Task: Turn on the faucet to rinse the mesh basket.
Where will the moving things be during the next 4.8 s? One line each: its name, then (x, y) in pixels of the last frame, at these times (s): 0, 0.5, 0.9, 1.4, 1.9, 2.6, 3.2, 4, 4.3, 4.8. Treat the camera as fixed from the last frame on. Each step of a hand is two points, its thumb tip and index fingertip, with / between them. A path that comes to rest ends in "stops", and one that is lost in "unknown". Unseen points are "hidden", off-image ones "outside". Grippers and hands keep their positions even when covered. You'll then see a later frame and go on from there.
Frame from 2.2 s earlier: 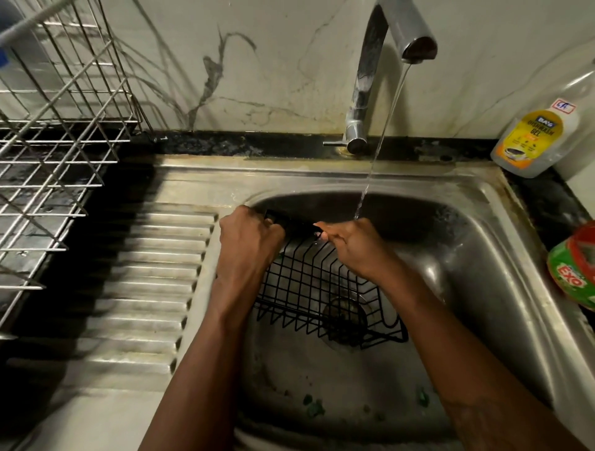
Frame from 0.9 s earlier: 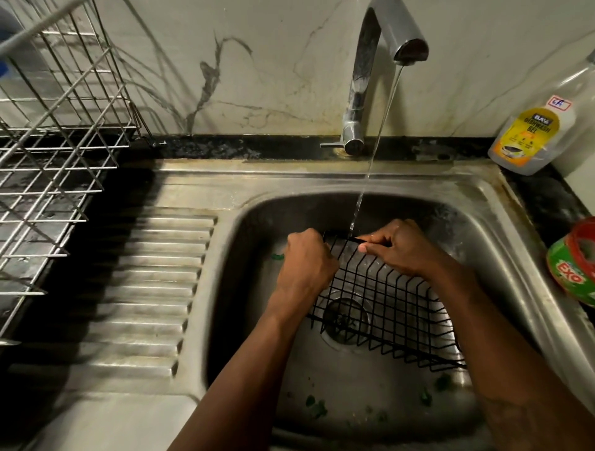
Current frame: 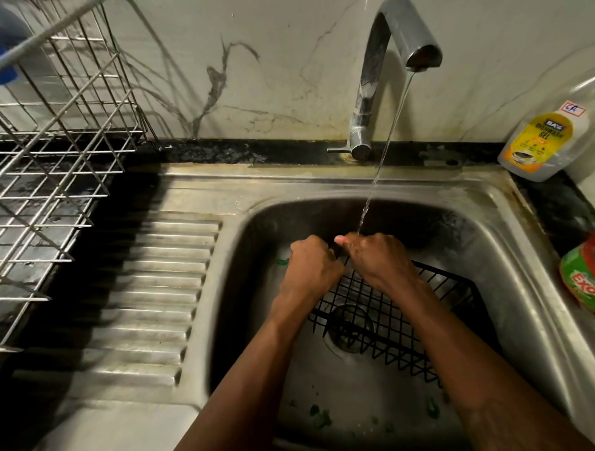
black wire mesh basket: (395, 309) (398, 312) (396, 315) (394, 313) (377, 305) (361, 296) (347, 290) (334, 287) (329, 284) (326, 280)
left hand: (330, 257)/(330, 266) (340, 259)/(335, 266) (331, 262)/(333, 266) (332, 255)/(335, 263) (320, 251)/(322, 261) (307, 244)/(305, 257) (285, 246)/(286, 253) (273, 228)/(272, 217) (270, 227)/(266, 232) (267, 232)/(264, 243)
right hand: (341, 239)/(345, 238) (336, 255)/(359, 243) (344, 239)/(356, 253) (347, 241)/(357, 247) (347, 246)/(359, 247) (341, 260)/(362, 239) (342, 267)/(359, 243) (342, 247)/(352, 244) (346, 271)/(368, 250) (351, 249)/(360, 244)

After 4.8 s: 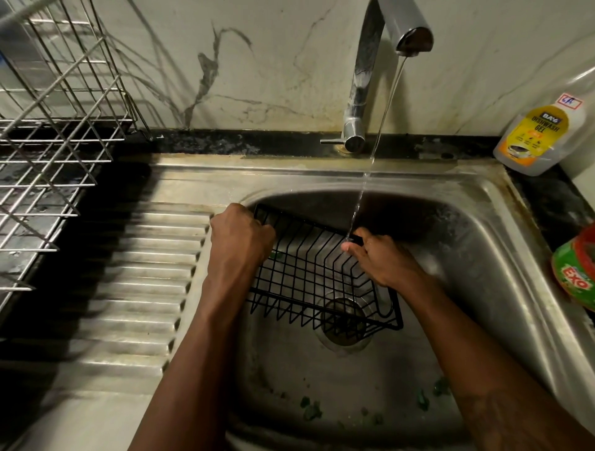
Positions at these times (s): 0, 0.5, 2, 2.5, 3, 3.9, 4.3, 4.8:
black wire mesh basket: (319, 273) (318, 270) (336, 290) (350, 326) (362, 319) (368, 328) (366, 323) (362, 325)
left hand: (259, 224)/(256, 235) (255, 222)/(254, 234) (292, 258)/(285, 256) (323, 264)/(317, 261) (312, 261)/(310, 254) (312, 265)/(315, 275) (308, 263)/(309, 272) (308, 261)/(311, 269)
right hand: (344, 243)/(354, 238) (347, 252)/(354, 243) (366, 247)/(373, 230) (341, 238)/(340, 233) (375, 240)/(360, 235) (346, 243)/(337, 236) (346, 245)/(343, 249) (337, 243)/(342, 244)

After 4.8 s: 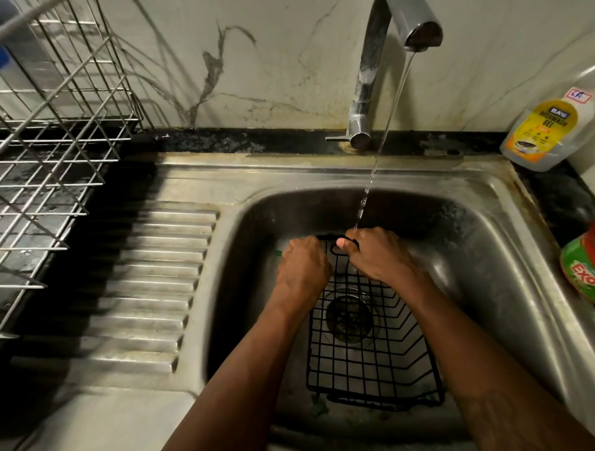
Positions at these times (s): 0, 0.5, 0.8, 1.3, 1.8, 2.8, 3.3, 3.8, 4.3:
black wire mesh basket: (368, 322) (372, 326) (364, 312) (362, 311) (365, 313) (377, 321) (371, 318) (359, 317) (360, 317)
left hand: (313, 259)/(316, 266) (319, 260)/(320, 266) (305, 254)/(309, 261) (308, 253)/(311, 264) (313, 256)/(316, 263) (322, 256)/(328, 267) (317, 255)/(322, 267) (308, 256)/(314, 264) (312, 245)/(310, 241)
right hand: (343, 241)/(347, 242) (345, 245)/(354, 238) (345, 246)/(337, 241) (339, 273)/(337, 235) (347, 267)/(336, 243) (330, 238)/(350, 245) (339, 248)/(351, 227) (353, 246)/(361, 237) (349, 243)/(360, 229)

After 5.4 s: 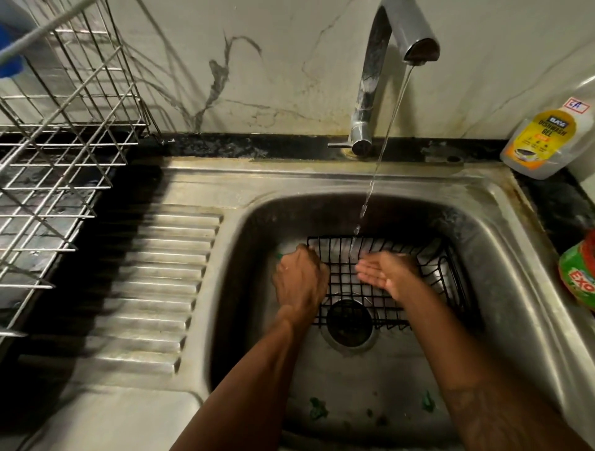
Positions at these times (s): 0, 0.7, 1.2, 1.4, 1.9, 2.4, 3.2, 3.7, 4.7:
black wire mesh basket: (381, 282) (383, 278) (362, 271) (351, 268) (345, 267) (364, 269) (367, 269) (398, 276) (340, 261)
left hand: (316, 257)/(313, 260) (307, 240)/(309, 257) (289, 232)/(290, 248) (284, 239)/(283, 246) (278, 243)/(276, 243) (289, 233)/(295, 247) (290, 233)/(297, 248) (318, 238)/(322, 252) (273, 208)/(276, 224)
right hand: (364, 258)/(361, 257) (374, 245)/(368, 245) (339, 255)/(333, 255) (368, 240)/(363, 241) (329, 269)/(325, 272) (321, 263)/(314, 254) (339, 246)/(336, 246) (343, 244)/(336, 242) (338, 273)/(332, 277)

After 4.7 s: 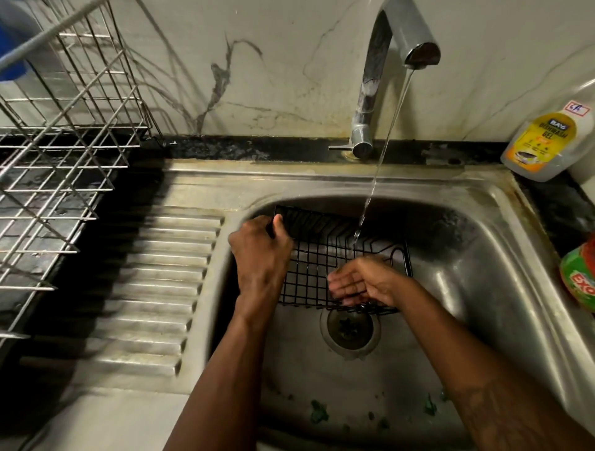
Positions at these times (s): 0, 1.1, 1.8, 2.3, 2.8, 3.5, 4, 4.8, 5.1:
black wire mesh basket: (340, 263) (336, 261) (369, 275) (380, 271) (392, 262) (380, 260) (382, 259) (390, 260) (386, 256)
left hand: (274, 211)/(277, 226) (288, 204)/(287, 214) (303, 238)/(301, 249) (302, 220)/(302, 237) (312, 203)/(324, 224) (306, 211)/(317, 223) stops
right hand: (338, 275)/(332, 279) (328, 268)/(334, 269) (347, 273)/(361, 291) (344, 219)/(372, 248) (325, 206)/(336, 235) (320, 214)/(343, 245) (322, 217)/(328, 220) (328, 237)/(332, 229) (330, 228)/(337, 229)

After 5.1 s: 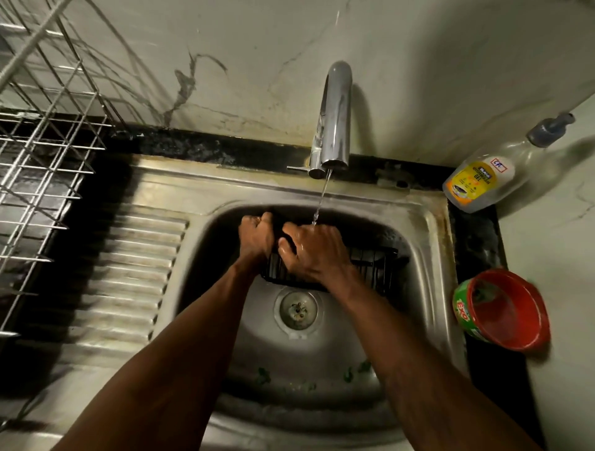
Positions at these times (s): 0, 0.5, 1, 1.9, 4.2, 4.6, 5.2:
black wire mesh basket: (330, 263) (324, 264) (324, 268) (324, 270) (337, 251) (331, 245) (327, 245)
left hand: (268, 214)/(275, 224) (268, 212)/(272, 229) (264, 215)/(271, 226) (262, 218)/(262, 225) (286, 214)/(296, 220) (294, 198)/(301, 210) (291, 188)/(299, 216)
right hand: (283, 239)/(292, 237) (316, 223)/(327, 245) (312, 229)/(318, 246) (279, 248)/(286, 228) (276, 189)/(293, 213) (295, 211)/(311, 212) (302, 212)/(312, 214)

